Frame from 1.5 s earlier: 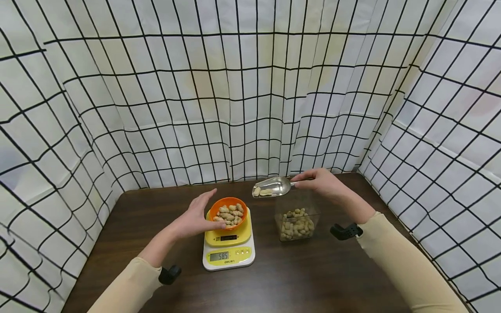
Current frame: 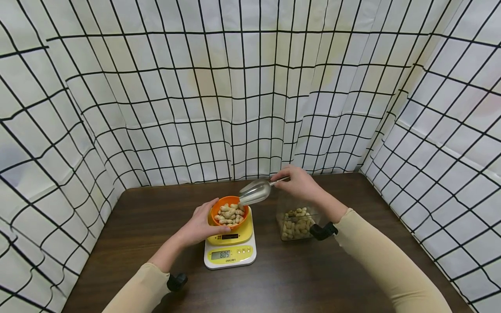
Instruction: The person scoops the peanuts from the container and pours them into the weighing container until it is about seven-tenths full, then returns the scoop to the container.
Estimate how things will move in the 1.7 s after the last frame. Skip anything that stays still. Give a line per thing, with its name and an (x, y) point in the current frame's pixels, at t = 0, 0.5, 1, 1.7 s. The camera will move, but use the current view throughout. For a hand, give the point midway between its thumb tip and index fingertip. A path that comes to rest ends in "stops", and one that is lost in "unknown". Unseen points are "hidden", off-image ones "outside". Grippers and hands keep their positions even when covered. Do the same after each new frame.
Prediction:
metal scoop: (257, 192) (278, 184) (306, 192) (297, 213)
right hand: (263, 182) (287, 176) (312, 180) (298, 200)

